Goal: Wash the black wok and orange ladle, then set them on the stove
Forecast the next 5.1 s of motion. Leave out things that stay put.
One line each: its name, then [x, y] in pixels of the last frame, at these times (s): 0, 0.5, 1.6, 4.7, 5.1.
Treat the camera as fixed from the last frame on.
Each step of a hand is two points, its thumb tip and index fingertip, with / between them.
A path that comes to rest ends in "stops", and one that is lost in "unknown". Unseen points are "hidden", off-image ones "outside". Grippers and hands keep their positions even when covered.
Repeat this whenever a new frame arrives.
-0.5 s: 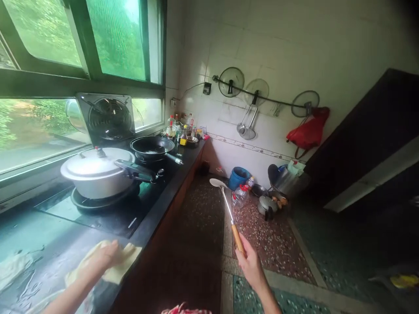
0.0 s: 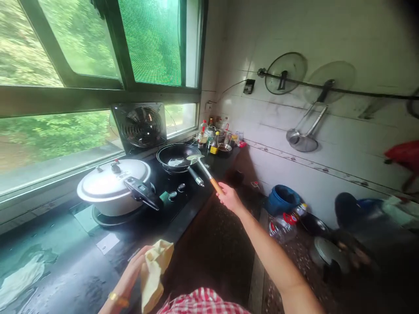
metal ladle with orange wooden handle: [208, 173] [192, 164] [188, 153] stops
pale yellow cloth: [155, 270] [191, 231] [146, 175] [201, 164] [186, 153]
left hand: [152, 253]/[156, 256] [186, 222]/[180, 224] [154, 172]/[149, 173] [207, 161]/[201, 160] [188, 149]/[183, 150]
right hand: [218, 195]/[217, 183] [204, 168]/[200, 165] unknown

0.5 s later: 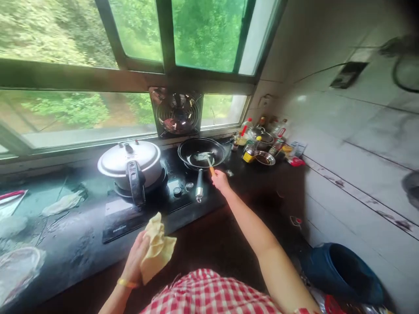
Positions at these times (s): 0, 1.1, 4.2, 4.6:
metal ladle with orange wooden handle: [210, 165] [212, 151] stops
pale yellow cloth: [156, 248] [168, 159] [225, 167] [215, 149]
left hand: [153, 235]/[154, 230] [176, 159]/[172, 158] [233, 166]/[228, 162] [219, 145]/[213, 145]

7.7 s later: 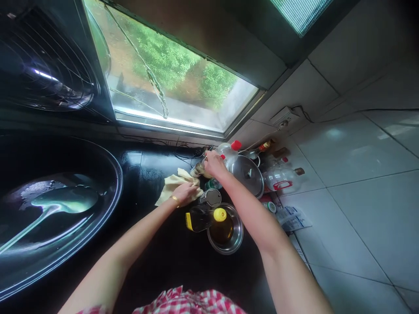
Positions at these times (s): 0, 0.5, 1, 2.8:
pale yellow cloth: [177, 187] [180, 185] [151, 201] outside
small spice bottle with brown cap: [199, 168] [198, 168] [198, 170] [173, 209]
left hand: [192, 192]/[196, 190] [199, 190]/[200, 189] [165, 201]/[163, 198] outside
right hand: [207, 162]/[205, 159] [206, 160]/[204, 158] [204, 163]/[203, 160] outside

